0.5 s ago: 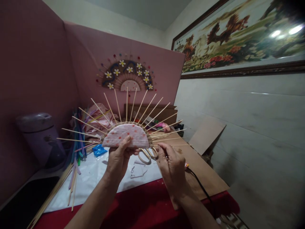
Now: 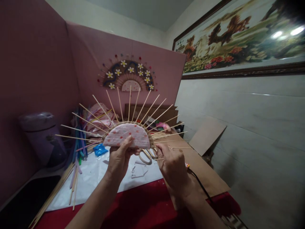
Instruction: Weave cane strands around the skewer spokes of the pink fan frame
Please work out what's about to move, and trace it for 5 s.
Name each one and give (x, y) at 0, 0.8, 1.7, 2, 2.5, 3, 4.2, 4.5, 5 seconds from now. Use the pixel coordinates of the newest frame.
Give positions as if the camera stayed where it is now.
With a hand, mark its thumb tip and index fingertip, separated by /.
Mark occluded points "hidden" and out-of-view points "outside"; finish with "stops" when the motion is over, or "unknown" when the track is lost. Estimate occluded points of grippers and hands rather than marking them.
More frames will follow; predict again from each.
short bamboo stick: (163, 158) (164, 163) (161, 167) (167, 160) (167, 154) (168, 155) (169, 156) (167, 160) (167, 163)
right hand: (160, 150)/(155, 146) (155, 153)/(154, 150) (156, 156)/(152, 148) (158, 153)/(157, 154) (156, 146)/(156, 149) (156, 145)/(156, 149) (156, 146)/(155, 150) (153, 150)/(157, 150) (152, 152)/(155, 153)

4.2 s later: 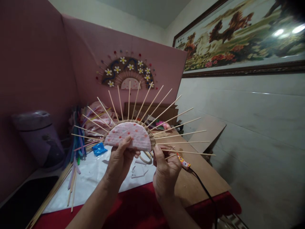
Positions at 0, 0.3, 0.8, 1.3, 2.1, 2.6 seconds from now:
short bamboo stick: (170, 156) (169, 161) (169, 164) (169, 164) (165, 159) hidden
left hand: (132, 138)/(131, 141) (131, 137)/(131, 139) (131, 137)/(131, 140) (132, 137)/(131, 140) (129, 139)/(128, 136) (130, 139)/(132, 135)
right hand: (157, 146)/(156, 150) (154, 150)/(158, 150) (154, 152)/(156, 153) (154, 150)/(155, 152) (153, 151)/(150, 155) (147, 152)/(148, 158)

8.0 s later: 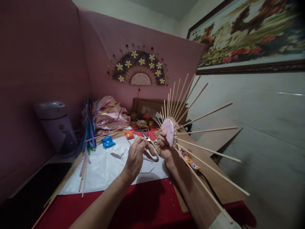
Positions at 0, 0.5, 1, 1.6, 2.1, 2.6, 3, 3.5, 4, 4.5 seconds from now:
pink fan frame with skewer spokes: (168, 131) (169, 132) (160, 123) (147, 137) (141, 144) stops
short bamboo stick: (150, 143) (154, 147) (151, 156) hidden hidden hidden hidden (159, 151) (170, 158) (174, 162)
left hand: (146, 140)/(149, 146) (153, 143)/(154, 153) (156, 149)/(152, 152) (156, 146)/(156, 154) (146, 138)/(144, 142) (146, 140)/(145, 141) (144, 142)/(146, 141) (150, 147)/(150, 148) (155, 155)/(152, 157) (159, 169)/(158, 170)
right hand: (165, 132)/(170, 136) (167, 130)/(169, 133) (165, 127)/(166, 129) (151, 138)/(152, 141) (145, 137)/(146, 145) (144, 142)/(146, 139) (144, 143)/(146, 141) (149, 147)/(153, 148) (155, 153)/(155, 152) (155, 168)/(155, 166)

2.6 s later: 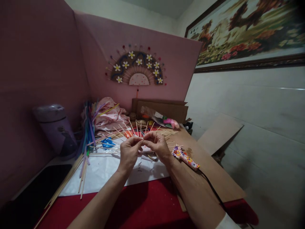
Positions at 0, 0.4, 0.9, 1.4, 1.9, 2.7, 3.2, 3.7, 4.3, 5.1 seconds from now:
short bamboo stick: hidden hidden (157, 151) (167, 157) (172, 161) (167, 158) (153, 153) (155, 159) (156, 157) (154, 156)
left hand: (145, 140)/(144, 141) (143, 142)/(144, 141) (149, 147)/(149, 148) (153, 155)/(150, 157) (157, 169)/(156, 170) (151, 160)/(146, 162) (147, 162)/(143, 166) (151, 168)/(144, 171) (151, 165)/(150, 169) (149, 170)/(147, 172)
right hand: (142, 142)/(145, 139) (142, 143)/(145, 141) (147, 147)/(151, 148) (152, 153)/(153, 152) (153, 167)/(153, 166) (148, 160)/(145, 161) (137, 161)/(140, 160) (142, 165)/(147, 164) (143, 164)/(144, 161) (143, 169)/(149, 165)

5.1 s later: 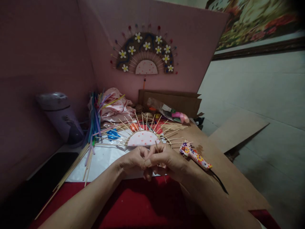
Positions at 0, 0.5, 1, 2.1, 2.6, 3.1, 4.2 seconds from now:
left hand: (152, 167)/(150, 169) (151, 168)/(156, 170) (151, 163)/(153, 167) (149, 157)/(146, 158) (147, 158)/(145, 159) (144, 148)/(145, 154) (170, 221)/outside
right hand: (145, 165)/(153, 162) (147, 164)/(150, 162) (144, 165)/(148, 160) (147, 160)/(151, 161) (147, 153)/(148, 156) (152, 147)/(156, 158) (177, 131)/(165, 134)

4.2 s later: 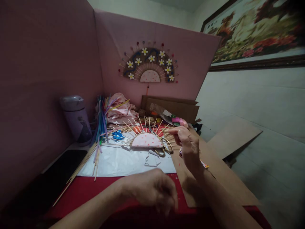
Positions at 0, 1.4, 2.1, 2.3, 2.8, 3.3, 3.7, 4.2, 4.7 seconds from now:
pink fan frame with skewer spokes: (147, 140) (153, 134) (149, 112) (149, 114) (147, 119) (153, 123) (157, 129) (159, 132) (160, 133)
short bamboo stick: hidden (172, 141) (178, 143) (180, 142) (178, 143) (179, 140) (177, 138) (177, 140) (174, 142)
left hand: (173, 206)/(176, 212) (147, 137)/(145, 135) (137, 117)/(138, 116) (137, 119)/(137, 118) (137, 125)/(135, 117) (143, 128)/(141, 120) (149, 131)/(147, 124) (152, 134)/(152, 129) (154, 136)/(154, 131)
right hand: (179, 132)/(169, 134) (178, 132)/(171, 131) (175, 142)/(172, 141) (176, 140)/(172, 139) (174, 141)/(170, 137) (176, 141)/(174, 132) (176, 141)/(173, 131) (175, 142)/(171, 133) (172, 144)/(168, 135)

